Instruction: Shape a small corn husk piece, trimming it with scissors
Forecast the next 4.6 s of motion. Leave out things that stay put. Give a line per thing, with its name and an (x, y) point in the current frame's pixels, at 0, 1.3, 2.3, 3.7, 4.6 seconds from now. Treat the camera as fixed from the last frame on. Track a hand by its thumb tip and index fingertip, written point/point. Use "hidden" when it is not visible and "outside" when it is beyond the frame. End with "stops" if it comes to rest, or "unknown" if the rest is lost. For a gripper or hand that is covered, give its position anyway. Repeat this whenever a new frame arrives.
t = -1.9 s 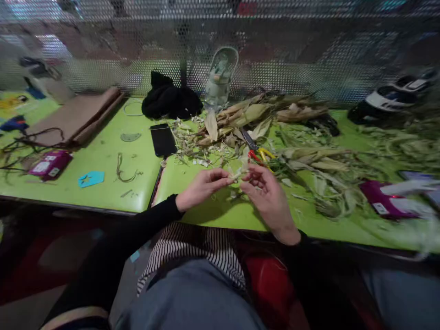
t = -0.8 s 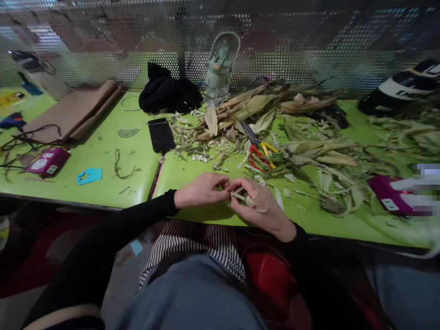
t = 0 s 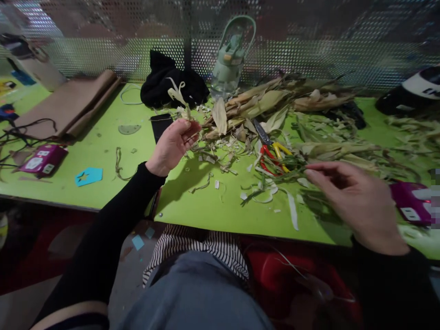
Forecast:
small pale corn husk piece: (182, 104) (213, 152) (221, 157) (218, 163) (217, 155)
left hand: (190, 121)/(186, 126) (213, 148)/(208, 150) (216, 151)/(211, 153) (214, 152)/(212, 156) (214, 148)/(211, 151)

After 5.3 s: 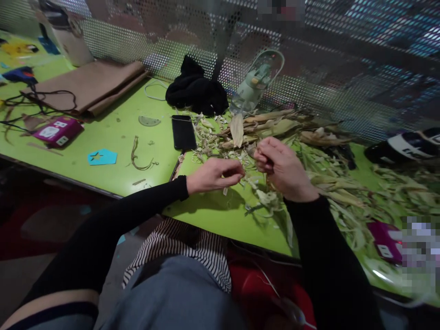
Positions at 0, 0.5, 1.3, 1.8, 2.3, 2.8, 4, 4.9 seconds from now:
small pale corn husk piece: (245, 172) (228, 166) (242, 166) (241, 165) (246, 168) (241, 172) (240, 174) (232, 177)
left hand: (240, 176)/(237, 178) (228, 159)/(226, 162) (236, 164)/(233, 167) (236, 165)/(236, 168) (240, 166)/(237, 168) (233, 170)/(235, 173) (240, 172)/(237, 174) (234, 167)/(230, 169)
right hand: (252, 147)/(260, 159) (224, 171)/(223, 180) (236, 167)/(241, 164) (239, 167)/(241, 165) (239, 168)/(240, 167) (237, 174)/(238, 170) (241, 170)/(241, 178) (229, 181)/(229, 182)

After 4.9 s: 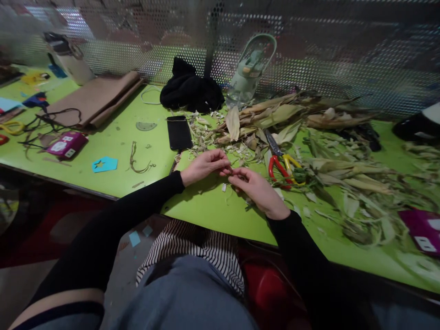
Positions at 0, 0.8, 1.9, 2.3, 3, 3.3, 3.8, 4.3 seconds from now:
small pale corn husk piece: (229, 171) (231, 174) (231, 174) (232, 174) (230, 171) (231, 172) (235, 173) (239, 174)
left hand: (230, 161)/(226, 163) (233, 179)/(228, 178) (232, 175)/(225, 175) (231, 176)/(225, 174) (230, 175)/(232, 169) (229, 175)/(233, 169) (227, 172)/(233, 170) (226, 172)/(235, 167)
right hand: (226, 176)/(227, 177) (231, 170)/(236, 178) (234, 176)/(232, 177) (234, 178)/(234, 183) (232, 178)/(232, 173) (233, 177)/(234, 175) (234, 175)/(237, 172) (231, 175)/(232, 163)

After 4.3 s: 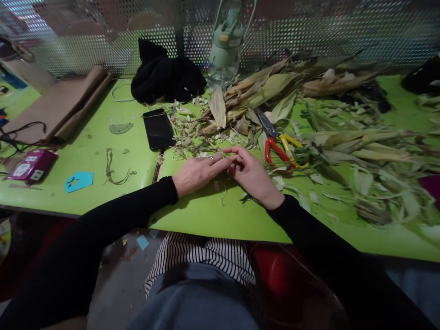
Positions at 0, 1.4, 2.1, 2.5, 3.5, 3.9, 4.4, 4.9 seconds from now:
small pale corn husk piece: (232, 165) (220, 159) (222, 162) (224, 161) (229, 161) (226, 165) (234, 168) (225, 158)
left hand: (217, 166)/(226, 158) (210, 152)/(211, 157) (221, 148)/(214, 154) (222, 148)/(216, 156) (226, 159)/(230, 157) (225, 161)/(224, 165) (229, 167)/(227, 164) (214, 145)/(213, 150)
right hand: (222, 168)/(221, 154) (229, 168)/(229, 168) (233, 160)/(234, 168) (228, 165)/(231, 174) (228, 159)/(232, 161) (226, 163)/(230, 163) (230, 160)/(232, 164) (236, 158)/(235, 157)

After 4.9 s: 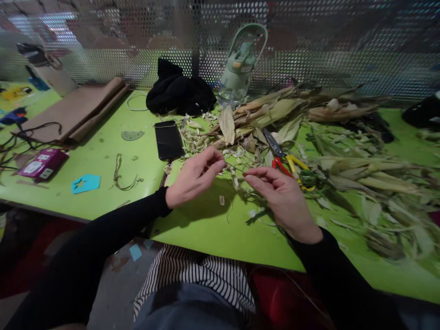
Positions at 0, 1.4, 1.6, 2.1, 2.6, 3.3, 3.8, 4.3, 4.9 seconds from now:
small pale corn husk piece: (233, 174) (231, 185) (233, 187) (235, 191) (242, 193) (232, 185) (225, 172) (213, 153) (216, 155)
scissors with red and yellow handles: (280, 157) (280, 157) (280, 157) (280, 157) (280, 157) (279, 156) (311, 128) (268, 167) (262, 179)
left hand: (224, 161)/(222, 166) (233, 183)/(243, 167) (234, 185)/(242, 173) (235, 180)/(233, 178) (244, 194)/(240, 185) (236, 182)/(231, 178) (233, 175)/(230, 170) (219, 152)/(215, 149) (221, 157)/(219, 153)
right hand: (244, 175)/(242, 174) (252, 167)/(249, 171) (251, 168)/(249, 172) (240, 174)/(239, 177) (248, 168)/(243, 170) (281, 171)/(287, 165) (284, 148)/(289, 145) (253, 174)/(264, 165) (249, 187)/(258, 181)

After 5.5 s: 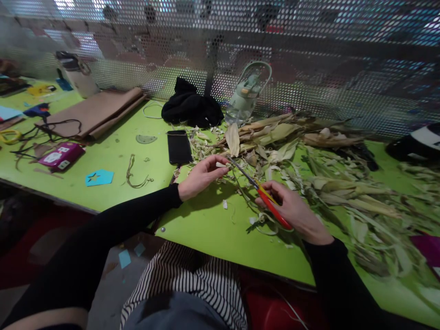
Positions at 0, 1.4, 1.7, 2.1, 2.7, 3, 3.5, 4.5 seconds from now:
small pale corn husk piece: (222, 165) (225, 160) (227, 163) (225, 164) (224, 162) (224, 159) (217, 161) (234, 184)
scissors with red and yellow handles: (262, 191) (271, 197) (271, 198) (269, 197) (271, 196) (272, 190) (270, 187) (266, 182)
left hand: (228, 169)/(228, 165) (225, 164)/(232, 149) (224, 170)/(237, 152) (226, 172)/(237, 151) (228, 169)/(236, 150) (227, 164)/(229, 150) (224, 160)/(218, 157) (245, 191)/(238, 186)
right hand: (250, 198)/(259, 196) (262, 211)/(268, 205) (262, 211)/(268, 205) (260, 207)/(269, 206) (262, 209)/(270, 205) (262, 201)/(271, 197) unknown

